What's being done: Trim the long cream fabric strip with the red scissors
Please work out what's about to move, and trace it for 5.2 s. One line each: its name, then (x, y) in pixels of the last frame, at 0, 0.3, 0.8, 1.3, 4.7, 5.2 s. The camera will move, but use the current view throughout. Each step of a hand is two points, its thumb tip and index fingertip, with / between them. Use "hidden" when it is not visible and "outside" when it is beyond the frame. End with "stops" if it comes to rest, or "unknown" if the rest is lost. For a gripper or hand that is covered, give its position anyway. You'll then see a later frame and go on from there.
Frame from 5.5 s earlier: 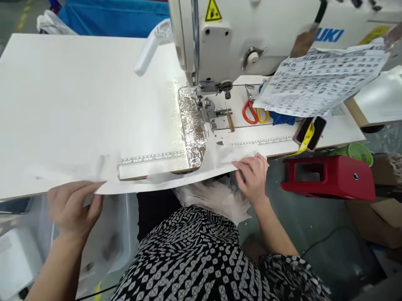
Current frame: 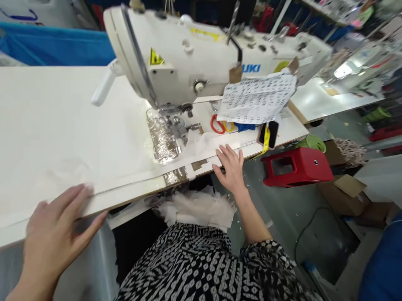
long cream fabric strip: (141, 177) (128, 212) (125, 212) (111, 218) hidden hidden
long cream fabric strip: hidden hidden hidden (194, 206) (142, 176) (138, 181)
left hand: (103, 211)/(90, 190) (57, 238)/(55, 237) (118, 223)/(119, 213) (195, 200)/(198, 210) unknown
right hand: (214, 165)/(215, 152) (207, 186)/(202, 185) (202, 203)/(203, 206) (203, 202)/(202, 204) (210, 167)/(208, 155) (219, 160)/(220, 150)

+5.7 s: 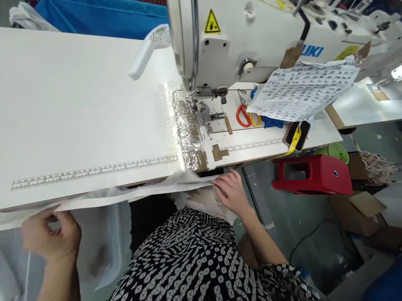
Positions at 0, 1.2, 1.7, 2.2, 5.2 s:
long cream fabric strip: hidden (209, 192) (173, 157) (159, 150) (168, 159)
right hand: (217, 184)/(213, 182) (215, 204)/(208, 202) (271, 145)/(261, 143) (241, 157)/(236, 147) (239, 161)/(243, 149)

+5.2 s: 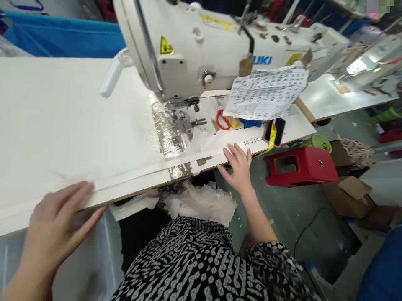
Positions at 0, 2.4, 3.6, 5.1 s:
long cream fabric strip: (148, 171) (121, 211) hidden hidden
long cream fabric strip: hidden (136, 171) (123, 183) (141, 173)
right hand: (221, 163)/(224, 151) (235, 155)/(228, 147) unknown

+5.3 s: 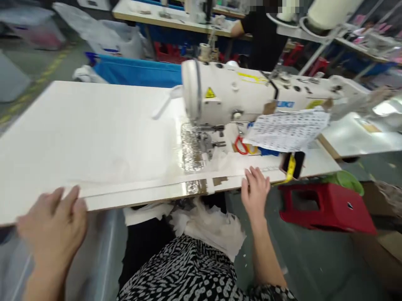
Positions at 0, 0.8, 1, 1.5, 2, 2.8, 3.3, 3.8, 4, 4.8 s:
long cream fabric strip: (163, 181) (180, 179) (179, 180) (174, 181) (173, 181) (176, 182) (178, 183) (177, 178) (179, 178) (166, 181)
left hand: (96, 198)/(96, 181) (136, 199)/(139, 183) (137, 199)/(140, 184) (136, 199)/(138, 184) (137, 198)/(137, 182) (138, 206)/(139, 181) (142, 205)/(139, 181) (132, 214)/(127, 190) (113, 213)/(102, 191) (140, 201)/(139, 180)
right hand: (244, 179)/(244, 170) (151, 197)/(144, 185) (152, 194)/(148, 182) (155, 191)/(146, 182) (149, 192)/(145, 181) (142, 195)/(140, 185) (141, 196)/(136, 185) (143, 202)/(136, 180) (132, 210)/(123, 188) (224, 186)/(223, 171)

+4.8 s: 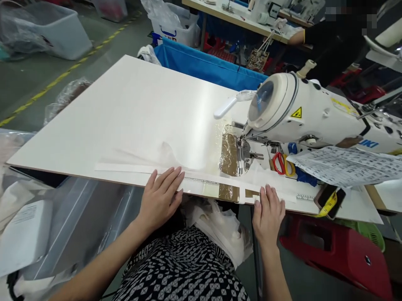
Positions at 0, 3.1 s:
long cream fabric strip: (198, 176) (166, 199)
left hand: (180, 190)/(188, 172) (123, 216)/(122, 206)
right hand: (257, 202)/(260, 187) (232, 217)/(227, 212)

